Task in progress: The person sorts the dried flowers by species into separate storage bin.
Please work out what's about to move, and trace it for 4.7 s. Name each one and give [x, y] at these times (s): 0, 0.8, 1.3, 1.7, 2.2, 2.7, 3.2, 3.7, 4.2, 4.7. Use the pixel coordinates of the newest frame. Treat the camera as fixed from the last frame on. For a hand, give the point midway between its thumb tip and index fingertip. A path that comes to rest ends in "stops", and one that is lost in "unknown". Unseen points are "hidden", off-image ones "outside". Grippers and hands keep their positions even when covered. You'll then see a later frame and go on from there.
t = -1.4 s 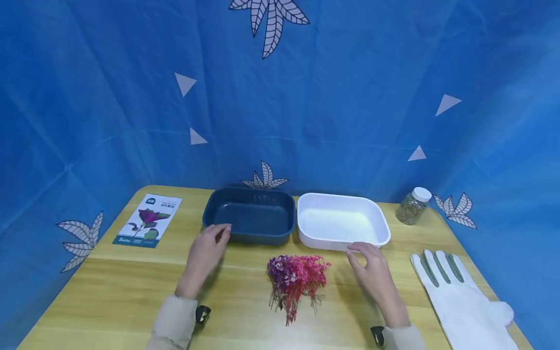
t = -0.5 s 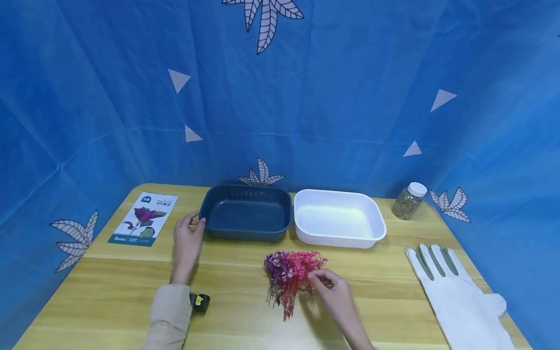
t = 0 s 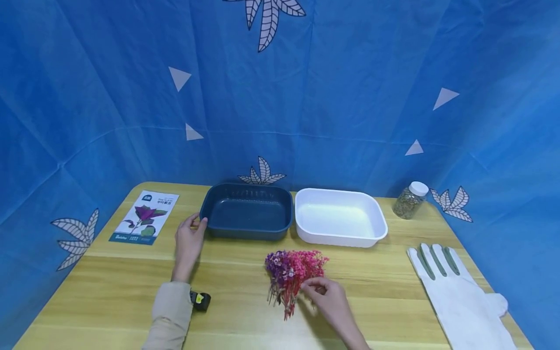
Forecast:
pink dried flower sprig: [306, 264] [306, 266] [309, 262] [313, 256] [307, 235] [289, 205] [273, 189] [262, 198] [252, 211] [251, 211]
right hand: [303, 285] [295, 297] [301, 291] [302, 285] [300, 264] [287, 232] [276, 215] stops

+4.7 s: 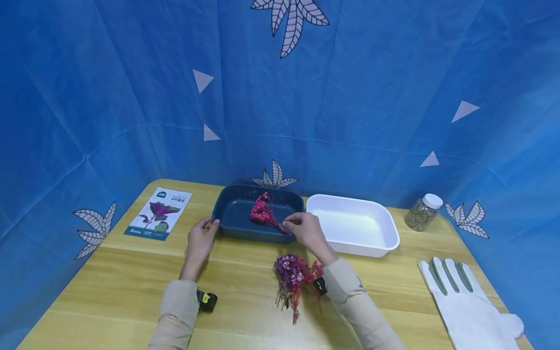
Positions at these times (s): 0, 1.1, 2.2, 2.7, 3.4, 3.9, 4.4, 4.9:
pink dried flower sprig: [317, 272] [317, 272] [317, 272] [317, 272] [324, 276] [327, 274] [332, 270] [332, 267]
right hand: [286, 222] [316, 239] [328, 279] [326, 287] [319, 296] [321, 294] [328, 291] [328, 288]

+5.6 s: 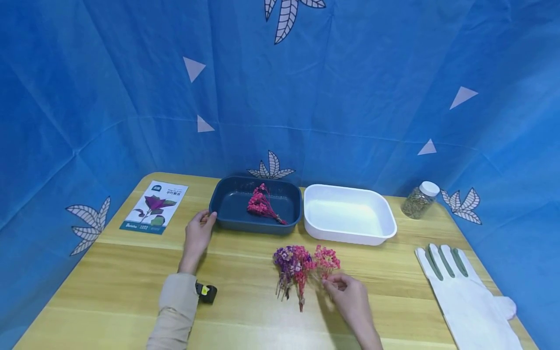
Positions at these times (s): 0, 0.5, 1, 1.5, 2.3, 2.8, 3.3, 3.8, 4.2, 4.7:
pink dried flower sprig: [326, 262] [323, 262] [328, 258] [330, 255] [332, 257] [332, 255] [334, 252] [331, 248] stops
right hand: [326, 281] [326, 282] [328, 278] [327, 275] [331, 273] [331, 270] stops

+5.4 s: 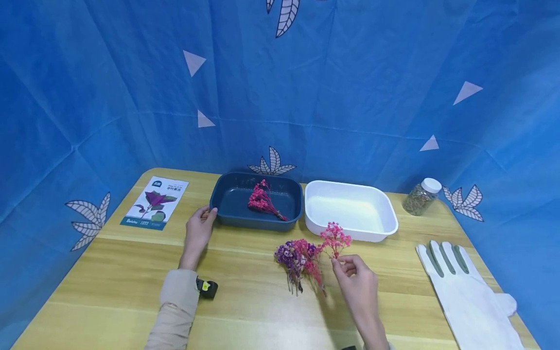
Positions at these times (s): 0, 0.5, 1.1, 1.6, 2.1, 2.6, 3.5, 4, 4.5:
pink dried flower sprig: [335, 239] [321, 246] [321, 248] [333, 241] [324, 246] [328, 250] [332, 245] [322, 249] [320, 255]
right hand: [336, 260] [324, 266] [325, 265] [335, 261] [329, 265] [333, 268] [334, 262] [328, 267] [326, 274]

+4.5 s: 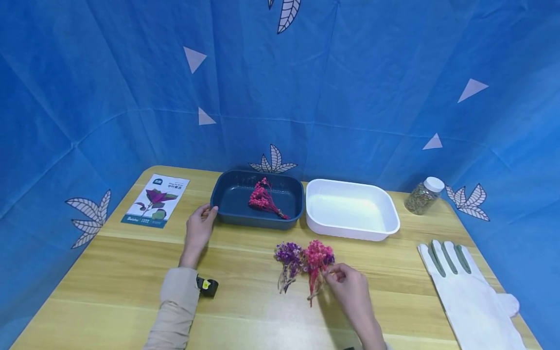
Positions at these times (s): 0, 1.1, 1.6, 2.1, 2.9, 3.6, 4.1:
pink dried flower sprig: [321, 254] [322, 256] [318, 259] [327, 249] [335, 247] [332, 246] [334, 251]
purple dried flower sprig: [329, 260] [330, 263] [329, 263] [325, 272] [332, 275] stops
right hand: [327, 273] [327, 275] [324, 277] [329, 269] [338, 265] [337, 263] [340, 269]

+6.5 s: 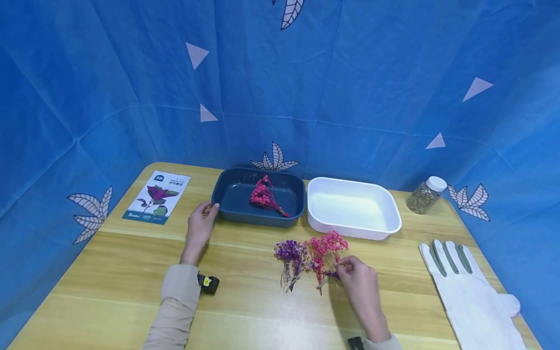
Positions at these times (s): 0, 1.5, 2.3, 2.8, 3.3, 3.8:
pink dried flower sprig: [335, 245] [341, 250] [339, 255] [333, 255] stops
right hand: [339, 264] [348, 268] [345, 275] [330, 258] stops

